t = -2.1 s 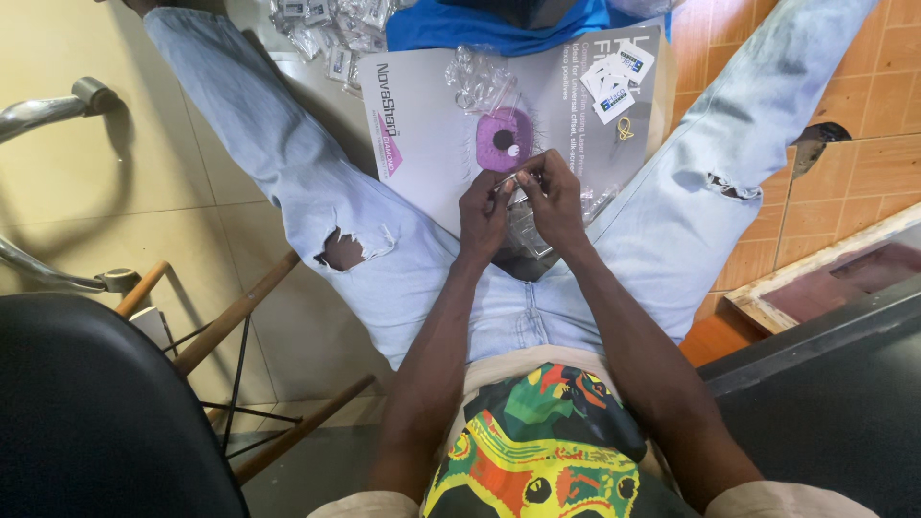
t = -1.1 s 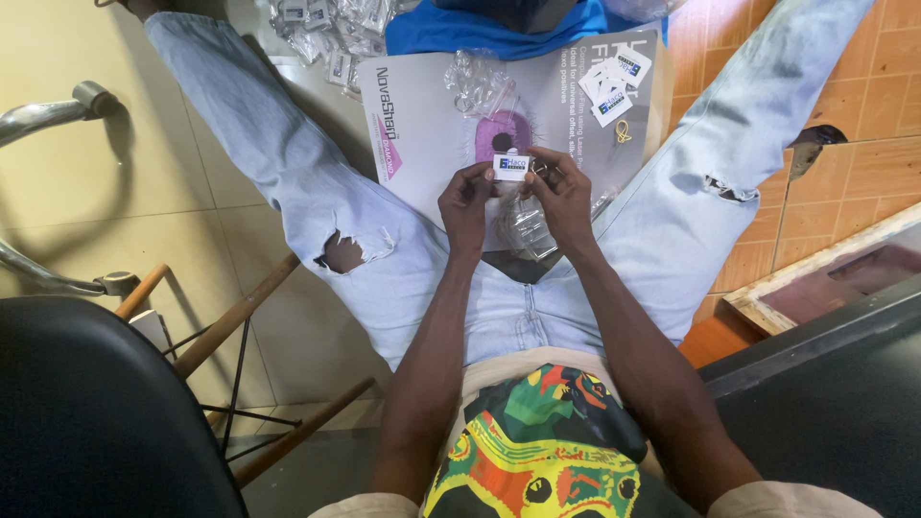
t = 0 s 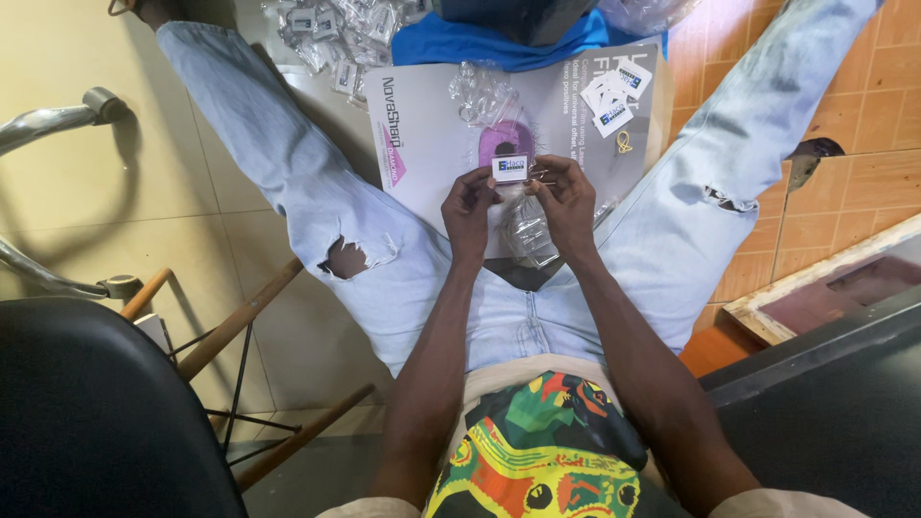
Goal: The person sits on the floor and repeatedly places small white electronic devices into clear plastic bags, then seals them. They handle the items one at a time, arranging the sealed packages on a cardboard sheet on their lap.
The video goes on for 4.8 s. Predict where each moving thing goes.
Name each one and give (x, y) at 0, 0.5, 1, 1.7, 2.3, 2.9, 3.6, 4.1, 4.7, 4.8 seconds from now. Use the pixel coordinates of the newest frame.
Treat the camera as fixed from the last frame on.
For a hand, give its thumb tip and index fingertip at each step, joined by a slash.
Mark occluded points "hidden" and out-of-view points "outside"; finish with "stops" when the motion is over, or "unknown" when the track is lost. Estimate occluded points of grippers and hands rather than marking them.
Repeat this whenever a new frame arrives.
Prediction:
clear keychain with white logo insert: (509, 168) (514, 172) (535, 175) (550, 169) (542, 174) (523, 185) stops
small clear plastic bag: hidden hidden hidden (497, 204) (476, 189) stops
left hand: (493, 179)/(488, 168) (497, 181)/(491, 168) (513, 194)/(510, 173) (509, 209)/(505, 197) (499, 183)/(482, 188) (491, 176)/(486, 172) (494, 182)/(481, 170) (496, 182)/(485, 170) stops
right hand: (529, 181)/(537, 158) (536, 178)/(541, 164) (539, 180)/(550, 151) (549, 174)/(562, 150) (548, 174)/(552, 164) (528, 185)/(532, 175) (535, 179)/(536, 170) (528, 183)/(530, 174) stops

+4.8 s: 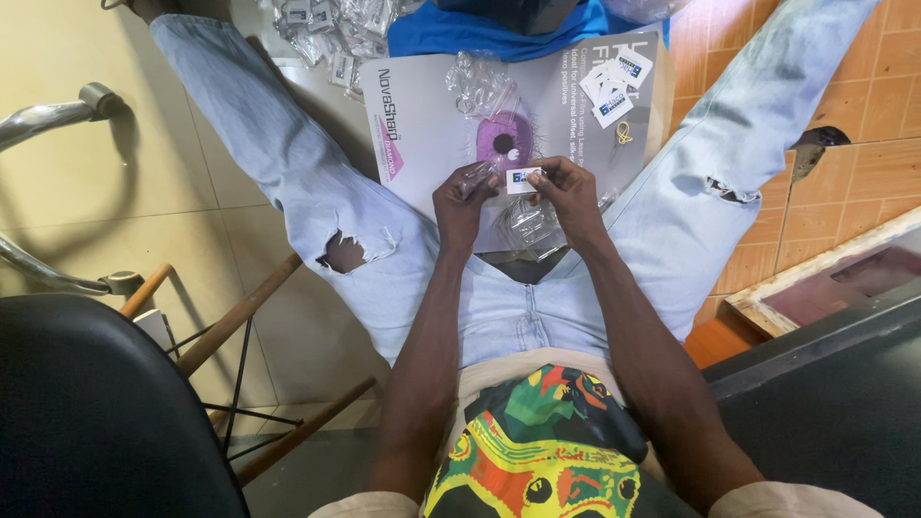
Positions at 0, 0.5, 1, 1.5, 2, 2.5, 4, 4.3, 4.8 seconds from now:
clear keychain with white logo insert: (524, 180) (525, 176) (513, 181) (513, 179) (513, 183) (506, 190) (512, 192) stops
small clear plastic bag: (478, 178) (490, 181) (497, 185) (508, 180) (510, 184) (504, 192) (512, 190) stops
left hand: (497, 177)/(487, 162) (513, 186)/(500, 163) (520, 195)/(498, 170) (510, 182)/(501, 171) (514, 185)/(505, 170) (498, 174)/(494, 165) (502, 177)/(501, 171) stops

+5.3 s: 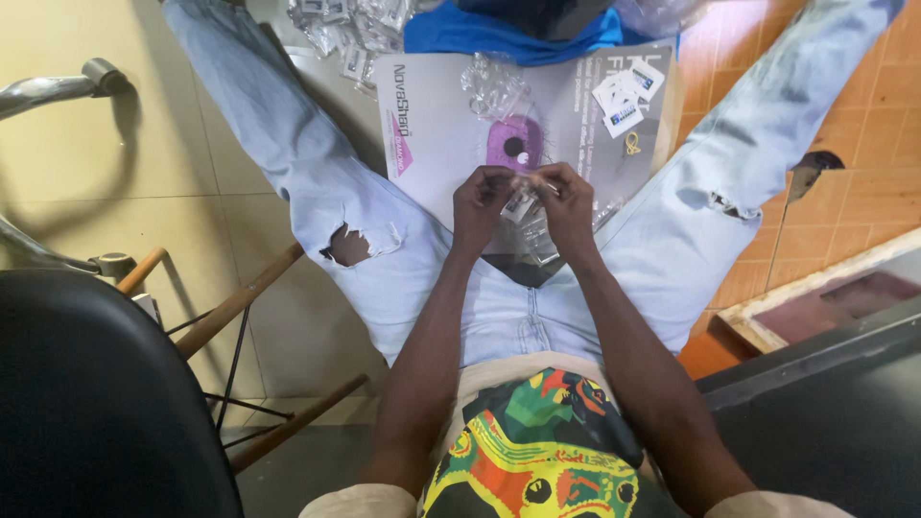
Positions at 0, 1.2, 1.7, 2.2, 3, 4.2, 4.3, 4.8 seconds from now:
clear acrylic keychain case: hidden hidden (542, 209) (547, 206) (529, 187) (526, 184) (530, 164) (520, 175)
left hand: (517, 182)/(514, 173) (429, 123)/(420, 105) (536, 214)/(537, 181) (545, 218)/(547, 189) (510, 176)/(514, 163) (520, 181)/(520, 167) (516, 183)/(525, 166) (506, 172)/(517, 160)
right hand: (528, 177)/(530, 174) (466, 115)/(466, 98) (557, 213)/(564, 185) (558, 190)/(572, 192) (544, 201)/(551, 176) (552, 174)/(564, 139) (533, 178)/(548, 139) (531, 185)/(532, 160)

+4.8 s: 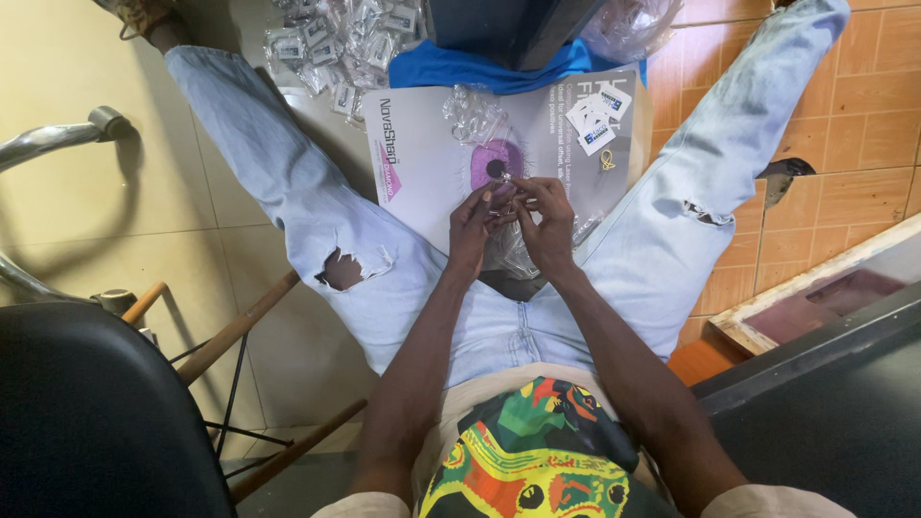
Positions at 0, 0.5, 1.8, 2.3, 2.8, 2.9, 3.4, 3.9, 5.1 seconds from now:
white card with blue logo: (597, 137) (597, 137) (597, 137) (599, 137) (585, 157) (560, 166) (518, 191) stops
left hand: (490, 191)/(500, 179) (496, 195)/(506, 186) (495, 178)/(500, 166) (492, 180)/(496, 169) (487, 177)/(492, 164) (493, 181)/(491, 161) (499, 193)/(499, 173) stops
right hand: (514, 202)/(512, 178) (513, 202)/(524, 191) (560, 184)/(561, 170) (593, 146)/(618, 132) (598, 156)/(606, 152) (568, 170)/(580, 159) (530, 190)/(538, 188) (526, 188)/(534, 191) (521, 193)/(544, 179)

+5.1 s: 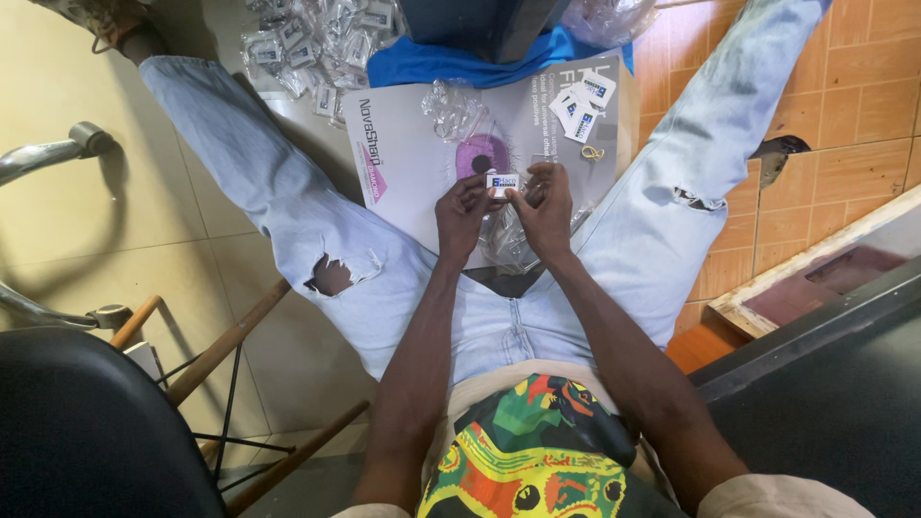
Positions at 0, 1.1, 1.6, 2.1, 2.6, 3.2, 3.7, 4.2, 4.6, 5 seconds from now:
clear acrylic keychain case: (502, 186) (509, 194) (511, 194) (513, 196) (511, 205) (511, 189) (507, 194) (491, 181) stops
white card with blue logo: (502, 186) (509, 194) (511, 194) (513, 196) (511, 205) (511, 189) (507, 194) (491, 181) stops
left hand: (493, 188)/(488, 174) (498, 197)/(496, 181) (493, 193)/(495, 172) (500, 193)/(500, 182) (501, 193)/(500, 186) (499, 189)/(494, 171) (497, 186)/(497, 184) (477, 179)/(482, 176) stops
right hand: (508, 188)/(530, 173) (511, 206)/(519, 185) (507, 209)/(507, 179) (503, 199)/(522, 197) (501, 221)/(509, 196) (521, 187)/(521, 174) (513, 185)/(509, 180) (548, 192)/(544, 159) (546, 189)/(559, 166) (518, 171)/(525, 159)

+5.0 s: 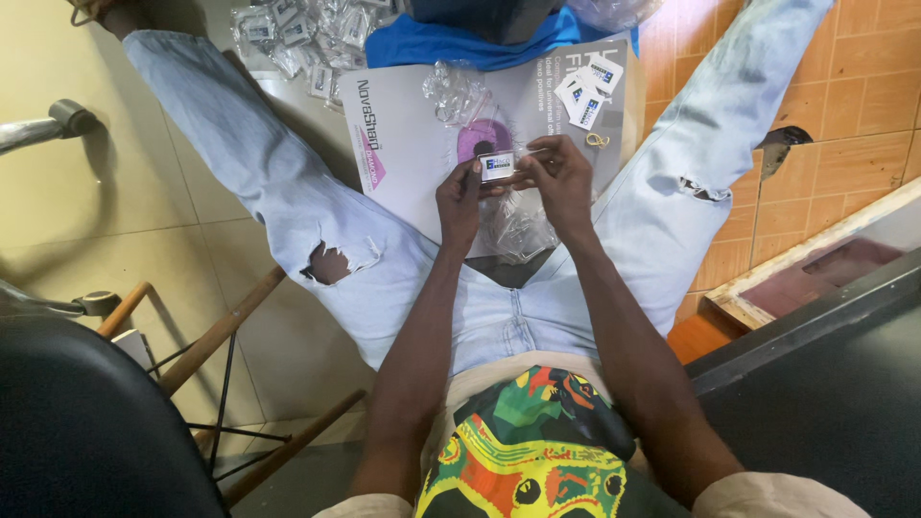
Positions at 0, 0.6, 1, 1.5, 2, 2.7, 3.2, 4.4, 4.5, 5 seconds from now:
right hand: (521, 157)/(528, 145) (507, 163)/(516, 154) (508, 167)/(515, 155) (507, 167)/(514, 159) (514, 166)/(513, 158) (512, 166)/(523, 143) (507, 167)/(505, 166) (515, 172)/(507, 154) (509, 175)/(509, 150) (495, 182)/(501, 157)

